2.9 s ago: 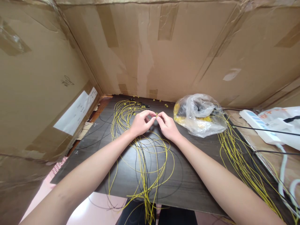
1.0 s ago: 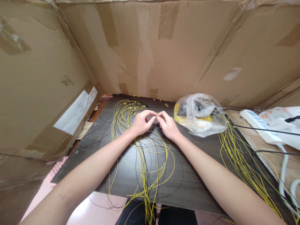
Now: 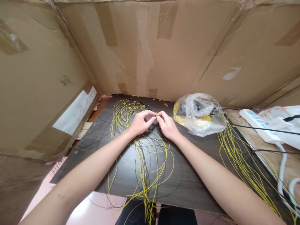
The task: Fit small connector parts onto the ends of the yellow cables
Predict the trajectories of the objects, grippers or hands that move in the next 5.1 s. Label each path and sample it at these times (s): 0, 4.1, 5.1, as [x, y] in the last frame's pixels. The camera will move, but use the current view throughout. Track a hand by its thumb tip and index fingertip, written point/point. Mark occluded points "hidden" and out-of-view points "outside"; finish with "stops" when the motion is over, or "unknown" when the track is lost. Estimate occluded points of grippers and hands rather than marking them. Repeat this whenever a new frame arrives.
right hand: [157, 117]/[157, 120] [185, 89]/[177, 97] [158, 117]/[157, 120]

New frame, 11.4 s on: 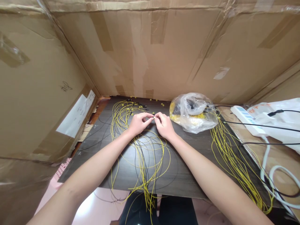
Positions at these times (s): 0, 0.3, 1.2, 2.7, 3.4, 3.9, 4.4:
thin yellow cable: [141, 146] [141, 146] [141, 146] [141, 146] [144, 140] [152, 126] [157, 126]
small yellow connector: [154, 116] [154, 116] [154, 116] [154, 115] [157, 104] [166, 83] [157, 91]
left hand: [153, 119]/[154, 117] [153, 119]/[154, 117] [153, 119]/[153, 118] [153, 119]/[154, 118] [158, 107]/[157, 105] [168, 85]/[166, 85] [158, 92]/[155, 94]
right hand: [155, 118]/[154, 120] [155, 118]/[153, 120] [155, 117]/[153, 121] [155, 117]/[154, 120] [148, 121]/[151, 113] [153, 114]/[150, 111] [156, 111]/[154, 111]

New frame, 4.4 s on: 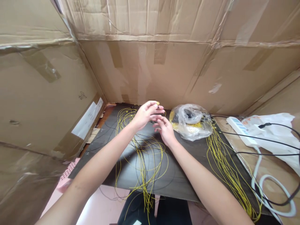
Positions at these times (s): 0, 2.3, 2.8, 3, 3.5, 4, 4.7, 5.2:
thin yellow cable: [157, 133] [196, 133] [242, 163] [241, 163] hidden hidden hidden hidden
small yellow connector: [158, 103] [125, 92] [189, 81] [217, 87] hidden hidden hidden hidden
left hand: [159, 104]/[157, 105] [123, 92]/[124, 92] [186, 74]/[185, 76] [217, 83]/[215, 84] [156, 124]/[158, 124] [134, 122]/[132, 121] [134, 121]/[133, 120] [134, 120]/[135, 120]

